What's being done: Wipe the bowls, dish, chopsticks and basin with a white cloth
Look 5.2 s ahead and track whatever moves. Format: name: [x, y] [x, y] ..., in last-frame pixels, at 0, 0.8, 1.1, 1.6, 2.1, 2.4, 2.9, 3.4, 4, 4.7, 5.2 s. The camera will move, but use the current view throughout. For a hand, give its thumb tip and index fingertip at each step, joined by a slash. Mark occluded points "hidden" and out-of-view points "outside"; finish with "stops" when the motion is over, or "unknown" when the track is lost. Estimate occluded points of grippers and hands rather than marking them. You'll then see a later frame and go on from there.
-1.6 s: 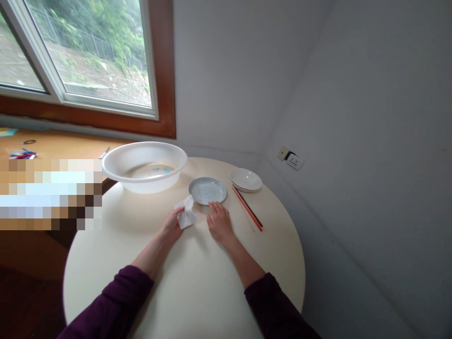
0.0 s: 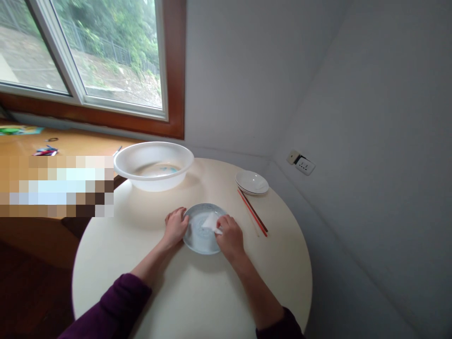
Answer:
white cloth: [213, 223] [208, 217] [199, 218] [200, 242] [210, 237] [209, 220] [195, 220] [197, 229] [195, 219] [212, 232] [197, 243]
right hand: [222, 229]/[218, 229] [211, 225]/[206, 214] [198, 226]/[189, 219] [203, 250]/[191, 246] [218, 246]/[211, 245] [216, 229]/[211, 218] [196, 228]/[190, 219] [192, 241]/[185, 236] [194, 226]/[185, 219] [217, 242]/[211, 241] [200, 245]/[200, 260]

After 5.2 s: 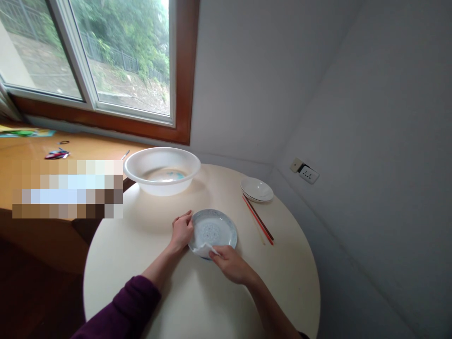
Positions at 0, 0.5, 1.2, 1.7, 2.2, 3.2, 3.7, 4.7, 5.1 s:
blue-grey patterned dish: [212, 234] [210, 236] [210, 234] [209, 234] [211, 234] [210, 233] [219, 223] [218, 223] [216, 221]
white cloth: [206, 250] [230, 230] [224, 240] [224, 239] [225, 238] [227, 234] [233, 231] stops
left hand: [193, 219]/[199, 217] [194, 218]/[200, 217] [191, 218]/[197, 218] [191, 218]/[196, 218] [194, 215]/[198, 215] [196, 211]/[195, 210] [204, 219]/[199, 216] [207, 231]/[202, 216] [211, 235]/[208, 223]
right hand: [209, 252]/[208, 268] [233, 233]/[225, 231] [229, 236]/[224, 241] [231, 236]/[227, 238] [233, 237]/[228, 231] [226, 231]/[224, 235] [234, 229]/[229, 231] [233, 227]/[229, 233] [231, 227]/[226, 232]

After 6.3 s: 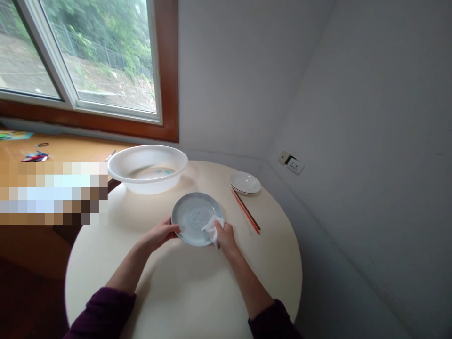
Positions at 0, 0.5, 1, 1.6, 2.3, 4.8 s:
blue-grey patterned dish: [197, 219] [199, 215] [197, 221] [198, 240] [202, 232] [190, 243]
white cloth: [213, 229] [212, 229] [213, 231] [221, 231] [243, 219] hidden
left hand: [182, 231]/[187, 215] [186, 224]/[181, 207] [183, 220]/[184, 208] [186, 230]/[191, 218] [192, 229]/[196, 224] unknown
right hand: [216, 221]/[214, 225] [215, 222]/[211, 226] [217, 222]/[214, 229] [220, 222]/[224, 225] [250, 210]/[249, 212] [184, 203]/[176, 202]

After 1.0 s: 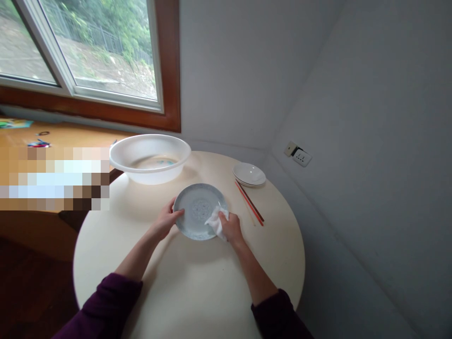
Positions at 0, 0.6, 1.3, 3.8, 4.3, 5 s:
blue-grey patterned dish: [200, 212] [202, 229] [205, 223] [193, 233] [194, 230] [190, 213]
white cloth: [216, 221] [224, 222] [247, 210] hidden hidden [193, 248]
left hand: [187, 210]/[187, 198] [190, 220]/[194, 208] [196, 219]/[199, 214] unknown
right hand: [220, 212]/[217, 219] [223, 212]/[227, 216] [255, 201]/[253, 203] [187, 194]/[178, 193] unknown

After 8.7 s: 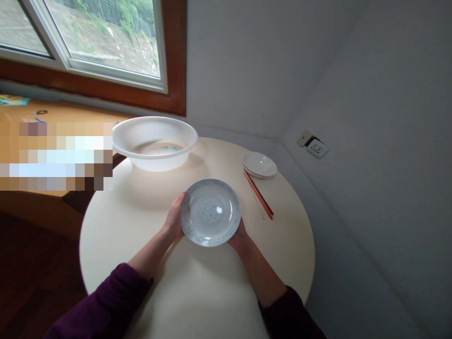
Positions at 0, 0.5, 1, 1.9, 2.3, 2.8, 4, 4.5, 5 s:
right hand: [226, 207]/[218, 207] [226, 207]/[220, 206] [226, 207]/[222, 206] [221, 211]/[213, 215] [225, 208]/[219, 211] [228, 204]/[226, 210] [231, 200]/[227, 206] [227, 206]/[224, 203] [227, 206]/[224, 200]

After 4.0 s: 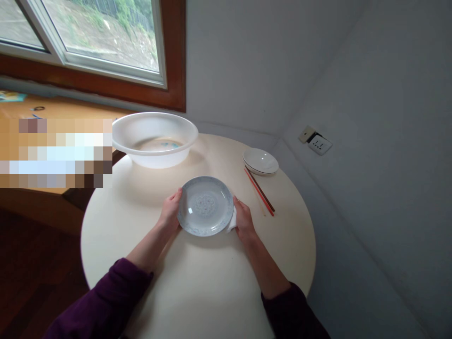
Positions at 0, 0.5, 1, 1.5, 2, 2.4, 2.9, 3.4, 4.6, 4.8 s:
left hand: [185, 186]/[189, 192] [186, 188]/[189, 196] [188, 189]/[189, 191] [189, 192]/[188, 188] [188, 192]/[184, 185] [187, 191]/[183, 184] [189, 195]/[192, 195] stops

